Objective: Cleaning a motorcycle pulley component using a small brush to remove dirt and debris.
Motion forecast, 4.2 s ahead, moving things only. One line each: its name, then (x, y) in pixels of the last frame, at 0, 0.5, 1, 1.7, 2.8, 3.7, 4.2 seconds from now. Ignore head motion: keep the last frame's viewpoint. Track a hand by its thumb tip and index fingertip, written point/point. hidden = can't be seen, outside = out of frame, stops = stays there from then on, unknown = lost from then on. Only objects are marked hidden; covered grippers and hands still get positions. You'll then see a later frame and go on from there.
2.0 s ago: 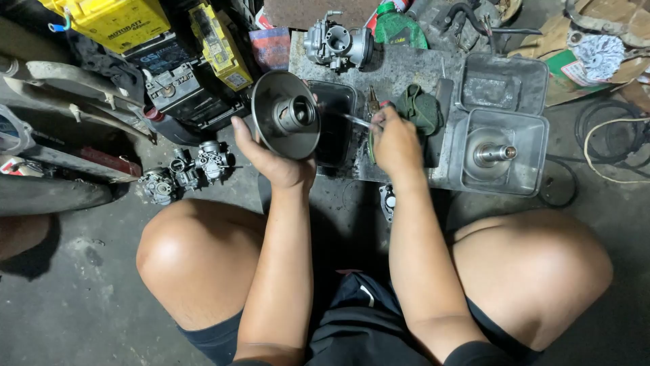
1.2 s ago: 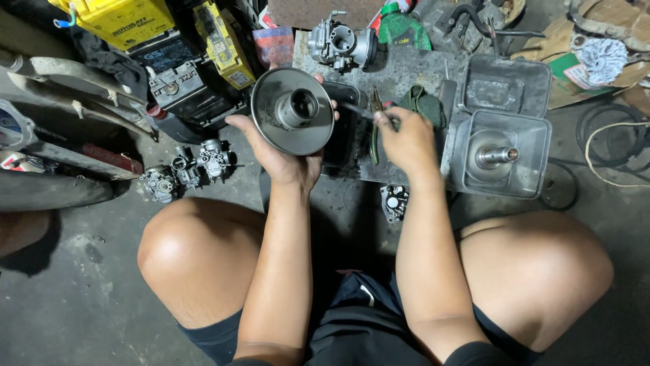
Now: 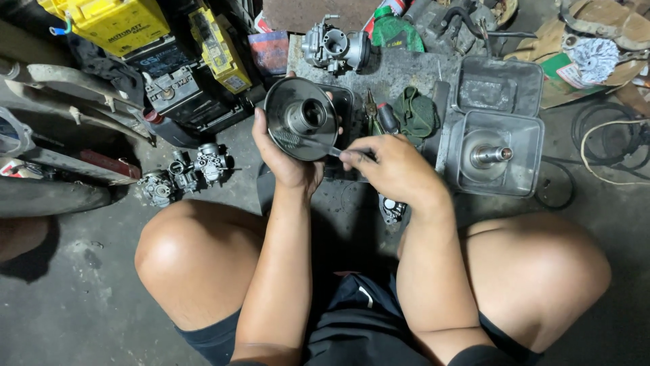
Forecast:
round metal pulley half with hub: (302, 119) (302, 118) (301, 119) (304, 119) (290, 116) (324, 129) (329, 133)
small toothbrush with green grip: (329, 149) (322, 140) (316, 141) (323, 133) (356, 125) (369, 119) (373, 108)
left hand: (248, 109)/(291, 88) (255, 109)/(292, 87) (248, 109)/(293, 83) (251, 111)/(306, 93) (227, 110)/(288, 92) (265, 92)/(335, 100) (273, 96)/(349, 92)
right hand: (352, 154)/(345, 167) (345, 155)/(341, 179) (329, 154)/(329, 186) (334, 142)/(328, 172) (364, 131)/(360, 128) (386, 118)/(385, 121) (388, 113)/(391, 115)

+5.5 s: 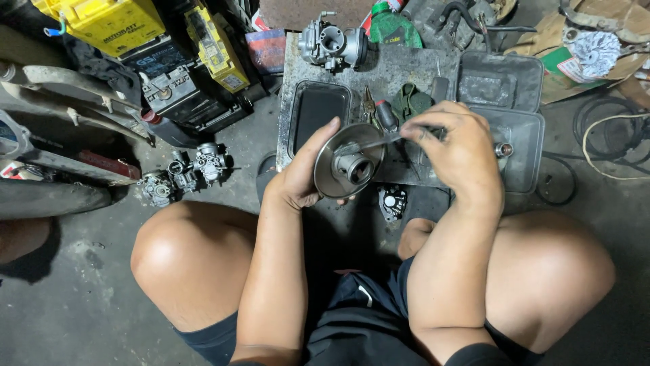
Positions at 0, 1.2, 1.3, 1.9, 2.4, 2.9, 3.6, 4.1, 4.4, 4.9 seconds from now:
round metal pulley half with hub: (349, 161) (338, 147) (340, 147) (315, 126) (299, 118) (296, 117) (289, 113) (280, 113) (284, 115) (285, 116)
small toothbrush with green grip: (391, 139) (389, 111) (387, 114) (384, 126) (352, 115) (351, 124) (358, 108) (343, 138) (352, 113) (353, 113)
left hand: (334, 112)/(364, 153) (307, 103)/(359, 130) (309, 101)/(362, 131) (270, 98)/(318, 104) (264, 109)/(300, 93) (264, 129)/(296, 104) (237, 119)/(276, 93) (229, 120)/(269, 90) (231, 126)/(270, 96) (224, 117)/(278, 91)
right hand: (405, 129)/(405, 127) (404, 105)/(410, 106) (400, 106)/(406, 109) (401, 124)/(403, 122) (364, 116)/(363, 116) (361, 123)/(360, 121) (372, 110)/(373, 111) (357, 136)/(357, 138) (367, 115)/(362, 127) (367, 116)/(371, 118)

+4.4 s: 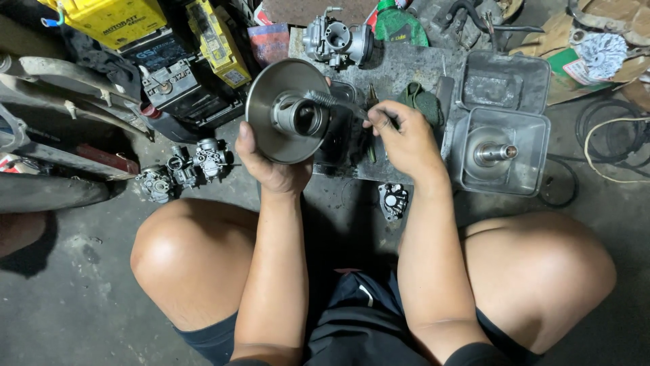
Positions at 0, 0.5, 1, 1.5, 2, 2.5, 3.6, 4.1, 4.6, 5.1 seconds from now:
round metal pulley half with hub: (288, 111) (291, 112) (300, 112) (304, 119) (300, 120) (301, 120) (299, 114) stops
small toothbrush with green grip: (355, 110) (357, 110) (364, 99) (358, 123) (358, 136) (347, 149) (342, 137) (342, 150) (362, 134) (368, 115)
left hand: (234, 122)/(275, 91) (228, 112)/(283, 86) (236, 119)/(287, 98) (267, 136)/(309, 101) (257, 144)/(296, 108) (261, 141)/(294, 113) (240, 126)/(288, 100) (250, 129)/(293, 91) (272, 127)/(290, 72) (279, 125)/(296, 69)
right hand: (372, 112)/(365, 125) (372, 113)/(376, 116) (379, 100)/(380, 105) (369, 121)/(370, 122) (372, 130)/(371, 130) (362, 148)/(362, 148) (355, 137)/(358, 135) (358, 148)/(356, 147) (381, 136)/(381, 133) (386, 120)/(387, 114)

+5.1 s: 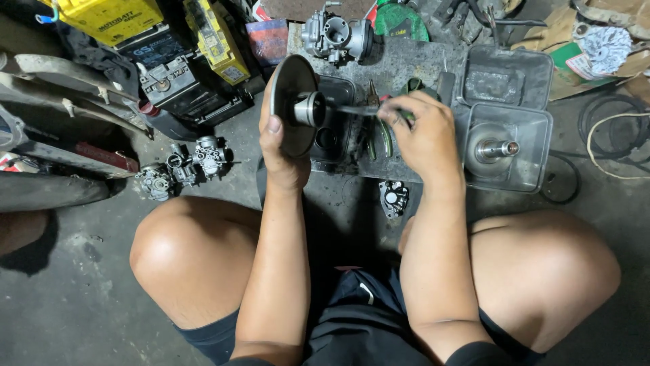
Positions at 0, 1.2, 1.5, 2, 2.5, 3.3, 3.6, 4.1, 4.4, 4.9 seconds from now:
round metal pulley half with hub: (296, 107) (284, 106) (278, 105) (278, 107) (268, 110) (277, 108) (286, 107) stops
small toothbrush with green grip: (366, 110) (345, 125) (333, 139) (330, 146) (339, 140) (348, 135) (348, 114) (345, 144) (327, 145) (349, 148)
left hand: (274, 121)/(291, 64) (226, 112)/(269, 76) (227, 121)/(258, 78) (226, 118)/(265, 81) (242, 126)/(246, 77) (251, 112)/(254, 82) (244, 108)/(268, 77) (242, 110)/(285, 80) (249, 116)/(281, 76) (237, 113)/(277, 74)
right hand: (384, 115)/(385, 109) (361, 122)/(361, 122) (346, 138)/(346, 139) (349, 146)/(354, 167) (357, 146)/(361, 165) (373, 142)/(367, 152) (366, 130)/(365, 133) (367, 152)/(360, 153) (348, 160)/(340, 162) (376, 150)/(367, 147)

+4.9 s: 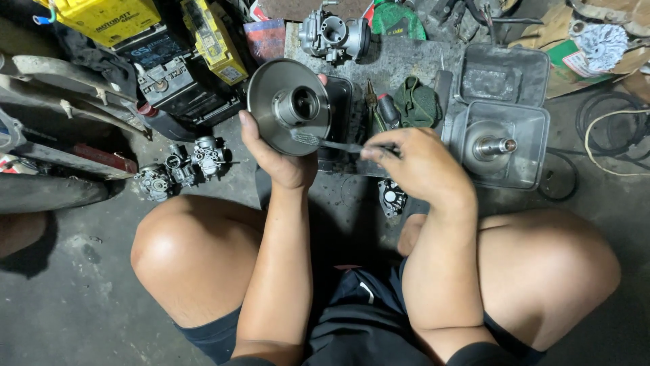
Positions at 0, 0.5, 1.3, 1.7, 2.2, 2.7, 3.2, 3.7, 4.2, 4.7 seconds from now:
round metal pulley half with hub: (289, 107) (299, 109) (300, 108) (303, 108) (275, 106) (268, 108) (278, 106) (291, 107) stops
small toothbrush with green grip: (348, 147) (337, 149) (341, 150) (358, 132) (373, 114) (352, 121) (361, 98) (362, 104) (368, 110) (364, 121)
left hand: (236, 113)/(275, 73) (255, 117)/(286, 75) (309, 140)/(280, 74) (318, 134)/(288, 76) (231, 121)/(255, 66) (220, 125)/(250, 70) (229, 113)/(258, 77) (243, 107)/(276, 78) (235, 105)/(274, 77) (237, 105)/(278, 78)
right hand: (375, 149)/(367, 147) (358, 160)/(352, 161) (355, 170)/(354, 184) (370, 150)/(372, 167) (388, 126)/(381, 128) (361, 126)/(361, 126) (383, 108)/(370, 105) (387, 115)/(375, 117) (391, 122)/(380, 120) (389, 123)/(379, 120)

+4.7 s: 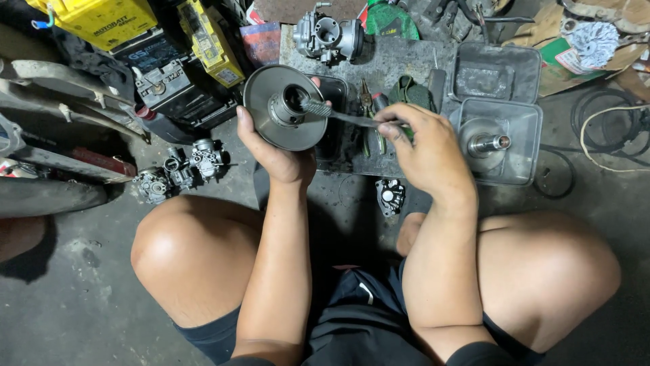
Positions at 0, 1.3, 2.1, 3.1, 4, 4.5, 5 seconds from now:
round metal pulley half with hub: (285, 108) (321, 105) (319, 116) (321, 113) (315, 118) stops
small toothbrush with green grip: (361, 121) (383, 115) (388, 116) (386, 111) (388, 111) (394, 114) (390, 101)
left hand: (234, 107)/(275, 80) (324, 118)/(320, 77) (299, 132)/(322, 71) (306, 134)/(325, 76) (257, 99)/(310, 87) (254, 99)/(303, 96) (252, 98)/(306, 91)
right hand: (385, 123)/(376, 120) (405, 123)/(399, 114) (412, 122)/(401, 119) (410, 123)/(406, 115) (413, 114)/(408, 112) (420, 117)/(413, 115) (410, 108)/(406, 104)

